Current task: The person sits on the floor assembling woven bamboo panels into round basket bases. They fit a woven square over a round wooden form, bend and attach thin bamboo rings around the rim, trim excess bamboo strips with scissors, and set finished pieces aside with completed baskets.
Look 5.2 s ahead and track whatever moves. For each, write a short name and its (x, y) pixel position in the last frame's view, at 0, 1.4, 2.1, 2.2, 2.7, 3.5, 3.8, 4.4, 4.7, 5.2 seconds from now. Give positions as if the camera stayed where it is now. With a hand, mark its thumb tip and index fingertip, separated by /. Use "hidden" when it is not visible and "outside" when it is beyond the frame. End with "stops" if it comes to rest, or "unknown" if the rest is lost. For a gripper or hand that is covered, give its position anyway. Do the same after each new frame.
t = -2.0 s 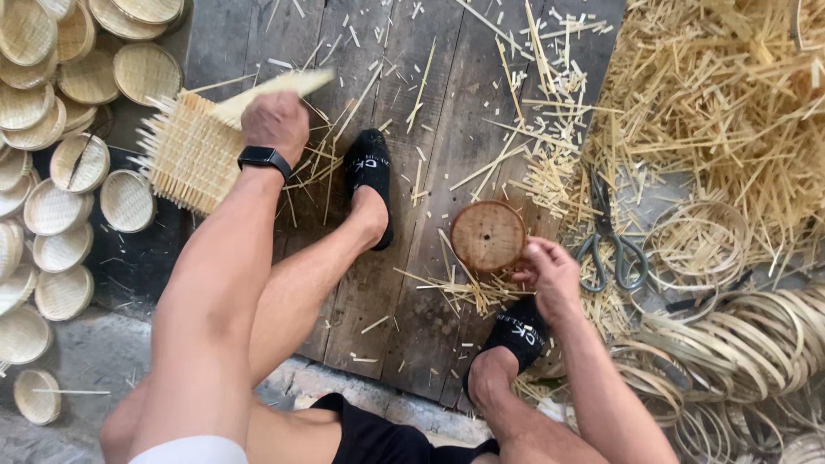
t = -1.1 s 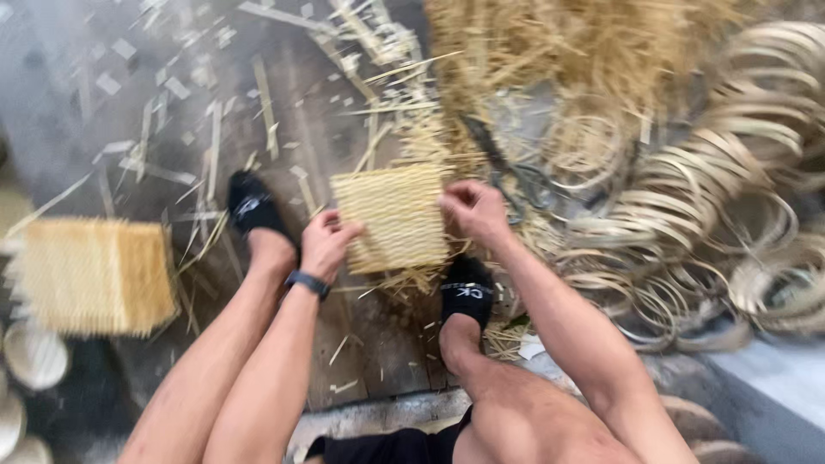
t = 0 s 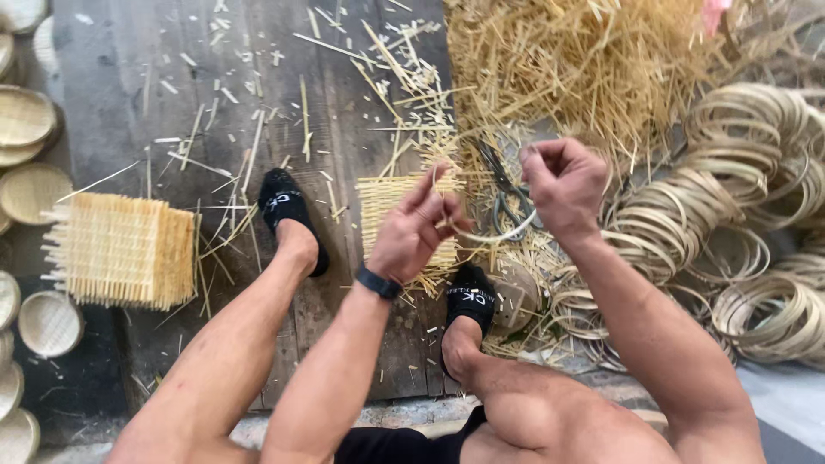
woven bamboo panel (basket base): (400, 222) (400, 222) (400, 222) (400, 222) (400, 222) (400, 222) (400, 222) (414, 214) (416, 212) (415, 223)
thin bamboo ring: (490, 191) (403, 194) (399, 212) (396, 201) (408, 220) (412, 224) (414, 224) (417, 227) stops
left hand: (431, 190)/(444, 165) (357, 160)/(388, 160) (370, 169)/(361, 189) (359, 169)/(366, 185) (376, 217)/(372, 211) (382, 224)/(376, 216) (383, 226)/(378, 221) (414, 191)/(412, 190) (411, 189)/(413, 191) (412, 196)/(411, 193)
right hand: (520, 147)/(529, 144) (424, 152)/(417, 161) (439, 159)/(456, 193) (440, 176)/(443, 193) (443, 210)/(446, 205) (444, 207)/(447, 199) (445, 208)/(448, 201) (416, 254)/(417, 268) (428, 246)/(429, 262) (446, 208)/(448, 214)

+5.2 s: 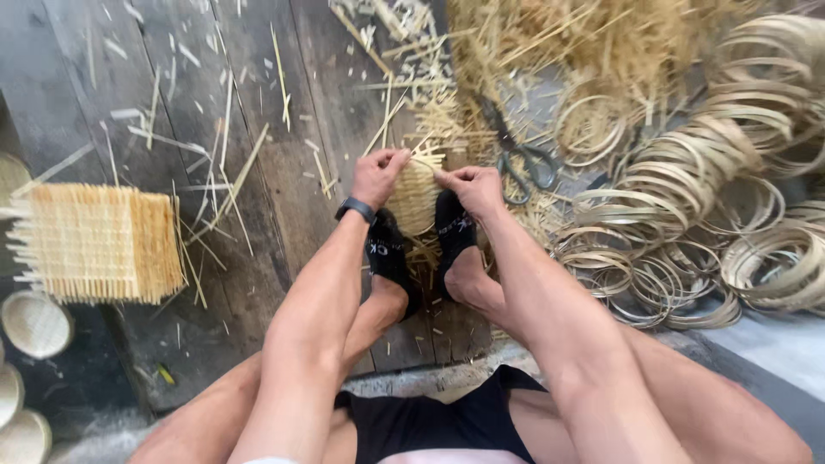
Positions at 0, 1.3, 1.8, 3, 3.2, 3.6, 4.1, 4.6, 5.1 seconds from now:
woven bamboo panel (basket base): (415, 191) (420, 165) (416, 165) (432, 159) (431, 152) (424, 154) (431, 156) stops
thin bamboo ring: (418, 196) (410, 180) (413, 180) (417, 183) (418, 180) (414, 179) (422, 181) (422, 183) (418, 187)
large metal scissors: (512, 151) (511, 157) (497, 194) (481, 172) (481, 169) (484, 169) (476, 172) stops
small speckled block: hidden (405, 176) (408, 175) (418, 173) (419, 176) (417, 178) (425, 185) (426, 187) (421, 190)
left hand: (408, 158)/(406, 154) (429, 215)/(424, 167) (417, 195)/(390, 163) (420, 197)/(403, 153) (441, 184)/(393, 168) (440, 190)/(396, 160) (434, 211)/(425, 152) (437, 207)/(413, 162) (421, 213)/(430, 166)
right hand: (445, 169)/(448, 176) (489, 187)/(501, 194) (484, 215)/(503, 216) (500, 175)/(512, 170) (493, 182)/(515, 168) (497, 171)/(514, 165) (494, 178)/(517, 162) (493, 182)/(513, 166) (493, 182)/(512, 172)

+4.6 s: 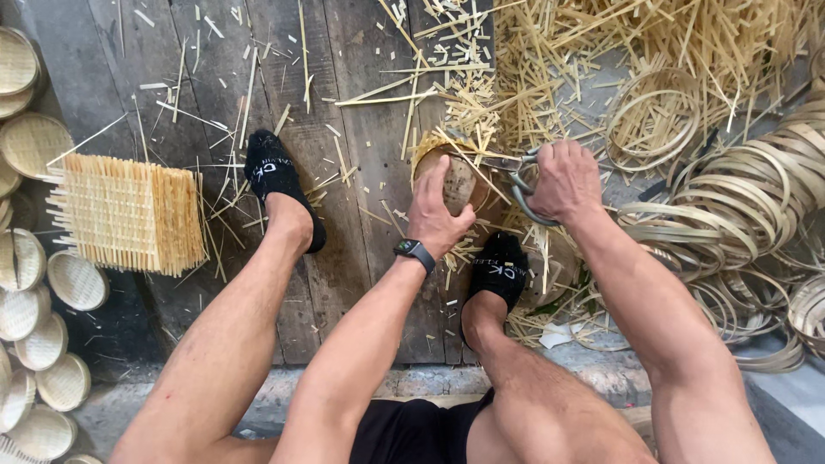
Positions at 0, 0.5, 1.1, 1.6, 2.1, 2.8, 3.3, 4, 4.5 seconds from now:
woven bamboo panel (basket base): (449, 173) (444, 180) (441, 176) (440, 178) (438, 183) (444, 193) (453, 197) (451, 196) (443, 185)
thin bamboo ring: (450, 178) (444, 183) (441, 176) (440, 178) (438, 183) (444, 193) (453, 197) (451, 196) (443, 185)
round wooden form: (451, 179) (446, 183) (441, 176) (441, 178) (439, 183) (445, 192) (453, 200) (451, 196) (457, 200)
large metal scissors: (513, 170) (511, 171) (524, 170) (524, 168) (522, 166) (514, 177) (566, 135) stops
small speckled block: (454, 183) (448, 186) (438, 181) (439, 185) (440, 185) (447, 194) (458, 207) (452, 189) (464, 204)
left hand: (464, 205)/(442, 154) (446, 211)/(459, 162) (455, 214)/(462, 178) (453, 209)/(432, 153) (448, 203)/(429, 159) (437, 220)/(471, 191) (431, 182)/(431, 168) (422, 209)/(428, 205) (427, 202)/(427, 184)
right hand: (532, 181)/(557, 165) (532, 180)/(555, 171) (541, 179)/(559, 175) (532, 186)/(564, 175) (533, 183)/(563, 173) (538, 179)/(553, 174) (526, 179)/(546, 155) (486, 195)/(483, 203) (476, 199)/(486, 186)

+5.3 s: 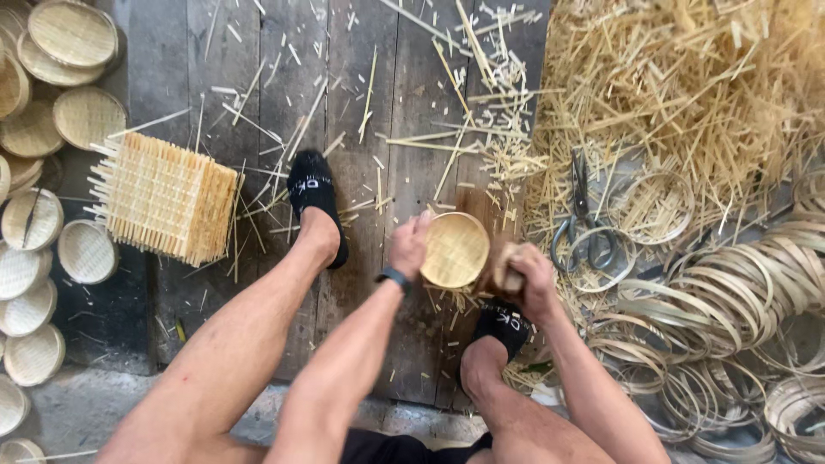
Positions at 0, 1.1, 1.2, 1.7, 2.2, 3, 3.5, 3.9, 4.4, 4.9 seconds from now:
round wooden form: (495, 262) (447, 226) (447, 226) (446, 226) (446, 229) hidden hidden hidden hidden hidden
woven bamboo panel (basket base): hidden (160, 175) (155, 177) (249, 113) (241, 84) (443, 239) (450, 242) stops
square woven bamboo panel: hidden hidden hidden hidden (289, 160) (270, 178) stops
thin bamboo ring: hidden hidden hidden hidden hidden hidden (656, 227) (576, 236) (506, 374) (469, 303)
left hand: (432, 215)/(436, 217) (207, 171)/(171, 152) (197, 191)/(162, 179) (241, 131)/(243, 126) (272, 121)/(275, 115) (407, 239)/(400, 229) (369, 207)/(333, 185) (549, 310)/(571, 296) (480, 233)/(497, 288) (401, 185)/(424, 240)
right hand: (505, 257)/(510, 256) (474, 241)/(471, 243) (475, 242)/(471, 246) (477, 242)/(474, 246) (496, 235)/(489, 233) (495, 241)/(501, 235) (629, 247)/(629, 246) (641, 233)/(647, 234) (508, 316)/(491, 297) (428, 253)/(437, 240)

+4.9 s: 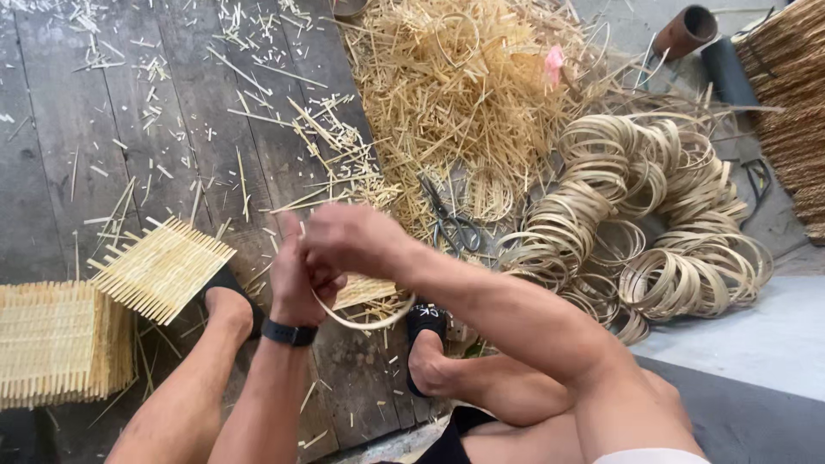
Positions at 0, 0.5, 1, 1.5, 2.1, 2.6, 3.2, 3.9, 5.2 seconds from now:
woven bamboo panel (basket base): (361, 277) (361, 277) (361, 277) (361, 277) (361, 277) (361, 277) (355, 256) stops
thin bamboo ring: (361, 278) (334, 248) (329, 245) (346, 260) (347, 263) (350, 268) (352, 272) (352, 275) (348, 263)
left hand: (278, 215)/(310, 247) (290, 213)/(294, 232) (283, 226)/(288, 233) (316, 264)/(310, 260) (318, 267)/(311, 263) (317, 271)/(312, 266) (346, 242)/(346, 231) (343, 239)/(343, 238) (339, 292)/(345, 287)
right hand: (313, 249)/(316, 238) (357, 197)/(348, 221) (360, 228)/(361, 230) (373, 249)/(376, 240) (376, 252)/(378, 247) (378, 258)/(381, 250) (347, 291)/(350, 308) (352, 300)/(352, 307) (463, 202)/(464, 203)

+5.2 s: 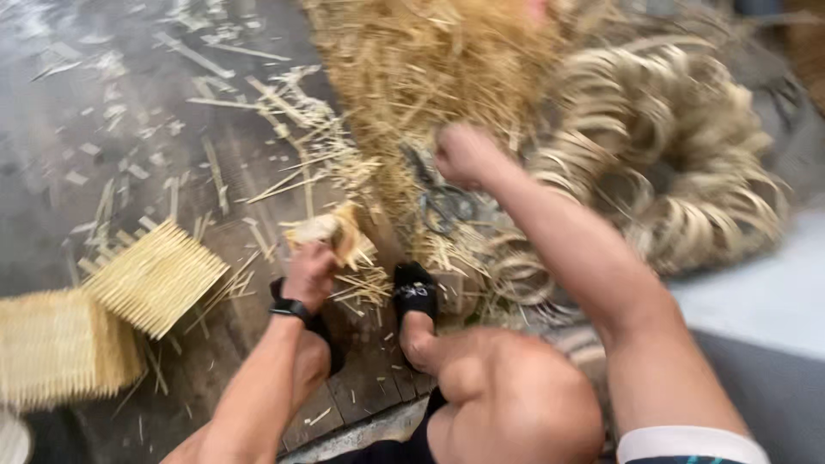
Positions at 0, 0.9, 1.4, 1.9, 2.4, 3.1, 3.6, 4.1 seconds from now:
large metal scissors: (434, 191) (422, 218) (403, 220) (408, 217) (403, 221) (407, 220) (408, 220) (398, 219)
small speckled block: hidden (333, 228) (334, 233) (336, 228) (350, 233) (336, 237) (337, 235) (346, 234)
thin bamboo ring: (330, 238) (341, 230) (338, 229) (336, 233) (349, 236) (333, 234) (333, 231) (344, 231)
left hand: (325, 268)/(329, 262) (354, 255)/(351, 225) (353, 247)/(335, 216) (347, 245)/(323, 214) (351, 248)/(336, 215) (359, 249)/(346, 223) (360, 249)/(332, 220) (351, 252)/(341, 217)
right hand: (443, 163)/(445, 164) (420, 232)/(437, 221) (423, 211)/(427, 207) (420, 221)/(436, 205) (414, 226)/(429, 210) (412, 217)/(427, 210) (421, 215)/(432, 206) (417, 225)/(429, 205)

